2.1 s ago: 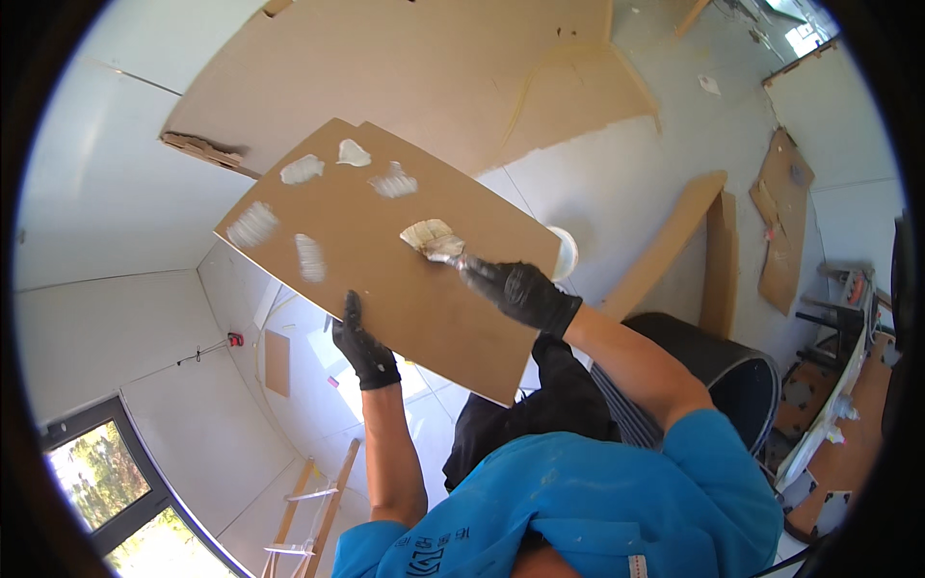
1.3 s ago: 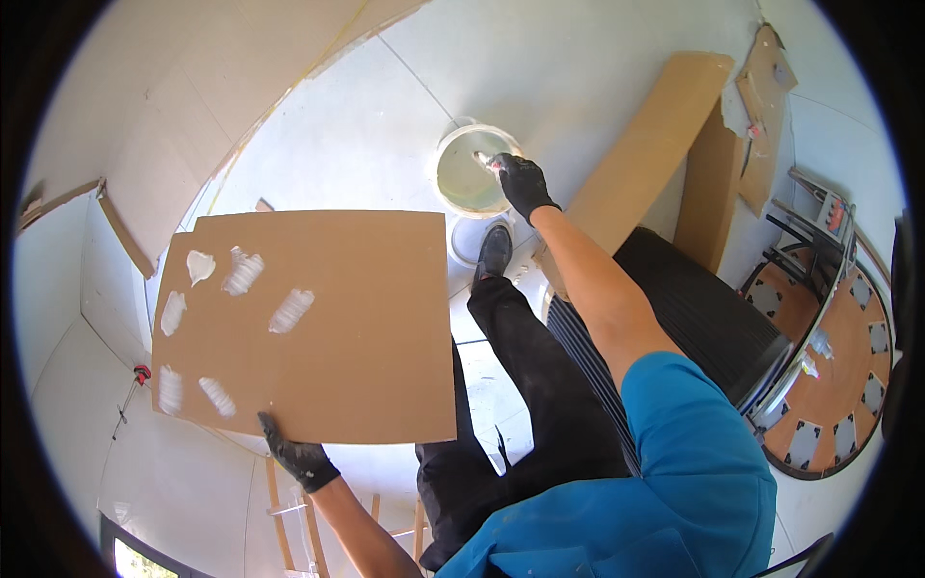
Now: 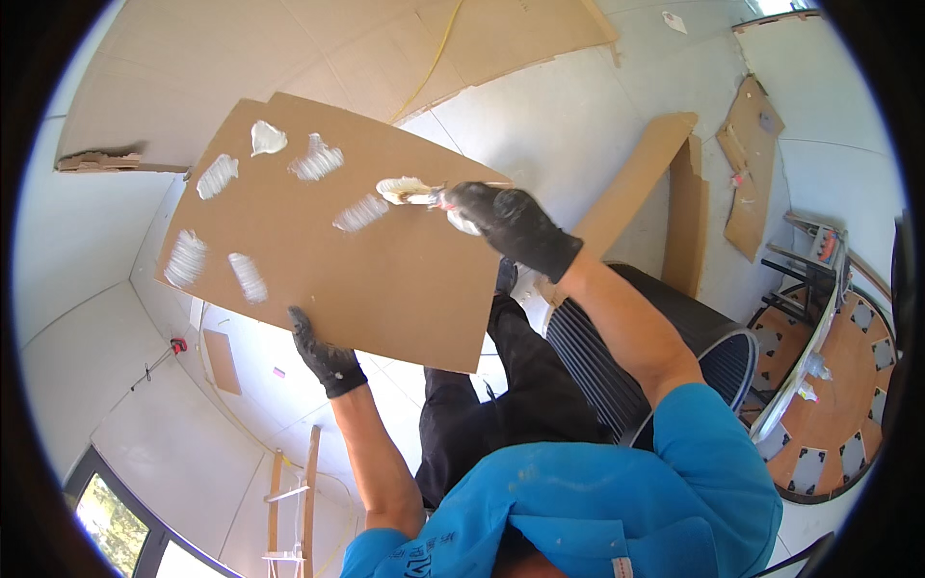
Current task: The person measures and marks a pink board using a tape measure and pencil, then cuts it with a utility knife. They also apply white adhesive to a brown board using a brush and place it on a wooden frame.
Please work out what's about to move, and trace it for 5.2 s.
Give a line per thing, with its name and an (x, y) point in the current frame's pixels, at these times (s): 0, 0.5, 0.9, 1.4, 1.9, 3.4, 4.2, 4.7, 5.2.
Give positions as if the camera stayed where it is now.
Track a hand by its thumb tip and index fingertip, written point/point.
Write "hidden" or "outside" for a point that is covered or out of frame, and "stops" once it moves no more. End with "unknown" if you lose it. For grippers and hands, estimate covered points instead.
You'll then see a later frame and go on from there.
brown board with white adhesive patches: (340, 231) (323, 235) (312, 243) (307, 233) (318, 234) (290, 260) (304, 268) (345, 335) (337, 384)
adhesive brush: (426, 195) (462, 193) (354, 167) (428, 309) (524, 292) (231, 207) (355, 135) (575, 209) (511, 223)
left hand: (292, 310)/(304, 287) (285, 308)/(295, 281) (284, 312)/(293, 284) (273, 305)/(286, 280) (262, 319)/(273, 285) (285, 303)/(281, 287) (277, 327)/(275, 309) (294, 387)/(290, 375) (307, 435)/(305, 425)
right hand: (471, 215)/(455, 201) (532, 232)/(510, 208) (409, 198)/(375, 183) (504, 354)/(476, 344) (608, 297)/(592, 290) (317, 299)/(261, 283) (439, 122)/(438, 125) (601, 214)/(605, 215) (642, 351)/(625, 321)

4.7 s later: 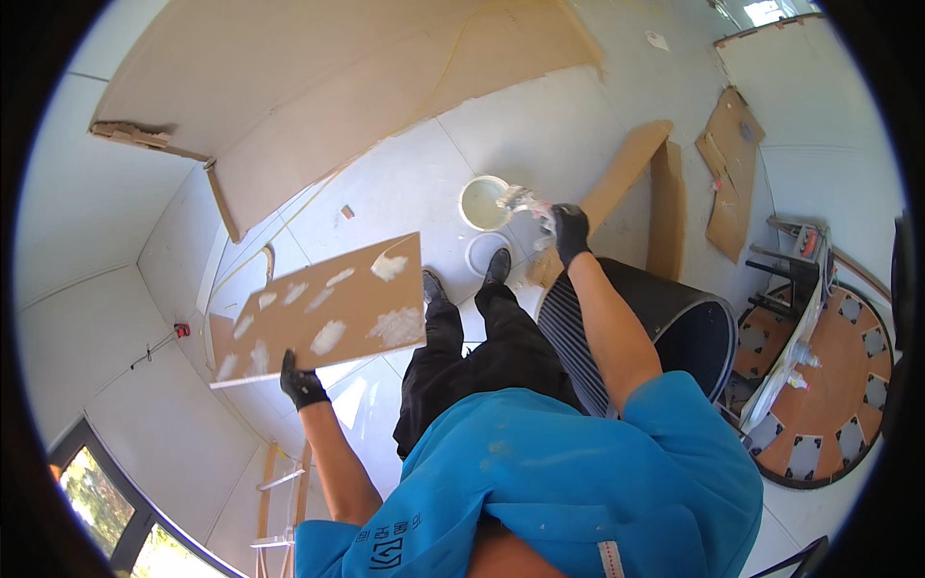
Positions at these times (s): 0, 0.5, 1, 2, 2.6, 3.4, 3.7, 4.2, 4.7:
brown board with white adhesive patches: (330, 311) (323, 357) (314, 383) (373, 447) (441, 437) (382, 498) (366, 537) outside outside
adhesive brush: (526, 204) (471, 219) (471, 219) hidden hidden hidden hidden hidden hidden
left hand: (285, 352)/(282, 344) (294, 402)/(294, 394) (312, 424)/(307, 416) (398, 475)/(396, 473) (463, 448)/(463, 444) (406, 504)/(416, 502) (390, 549)/(405, 546) outside outside
right hand: (543, 205)/(549, 206) (501, 264)/(480, 239) outside (336, 170)/(347, 166) (191, 276)/(198, 272) (193, 393)/(195, 387) (203, 451)/(204, 450) (251, 577)/(262, 574) outside

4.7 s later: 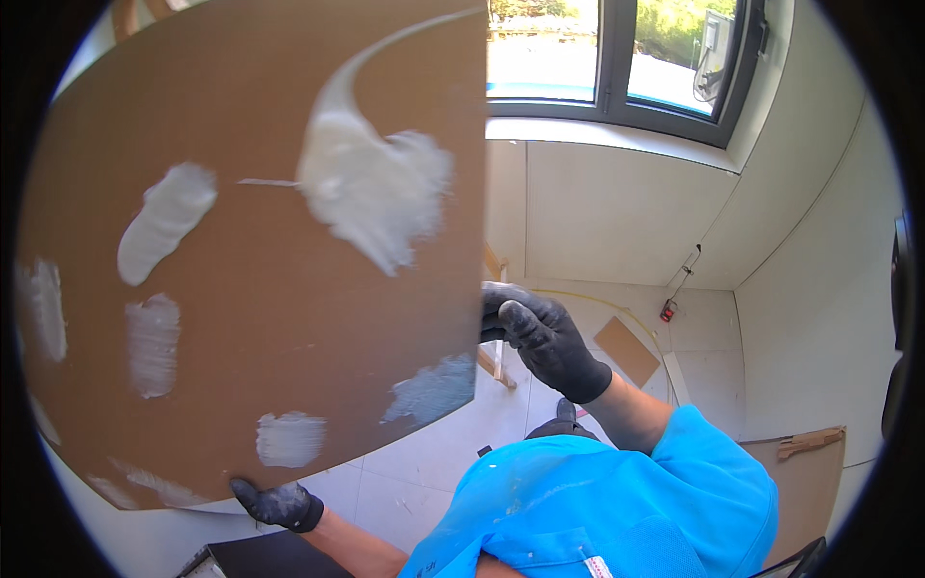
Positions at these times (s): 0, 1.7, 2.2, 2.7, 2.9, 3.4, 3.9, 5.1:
brown board with white adhesive patches: (253, 267) (571, 42) (569, 21) (555, 17) (514, 5) outside outside hidden
left hand: (221, 478)/(216, 450) (536, 90)/(530, 84) unknown
right hand: (514, 310)/(473, 291) (695, 131)/(699, 121) (632, 35)/(647, 24) (607, 23)/(624, 9) (578, 23)/(598, 7) (471, 2)/outside outside unknown

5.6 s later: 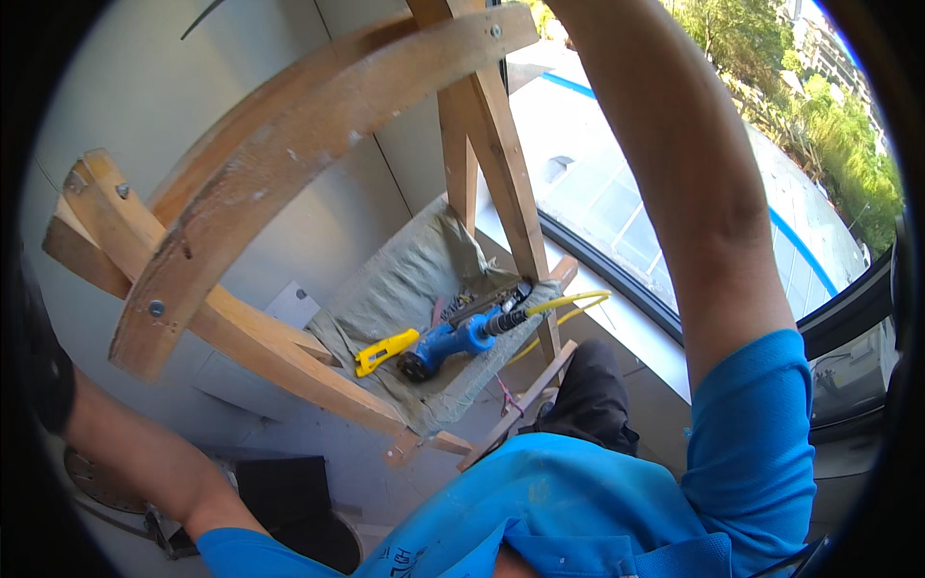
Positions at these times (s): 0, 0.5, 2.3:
brown board with white adhesive patches: (202, 17) outside (353, 35)
left hand: (83, 238)/(58, 230) (104, 237)/(89, 227) (140, 177)/(135, 176)

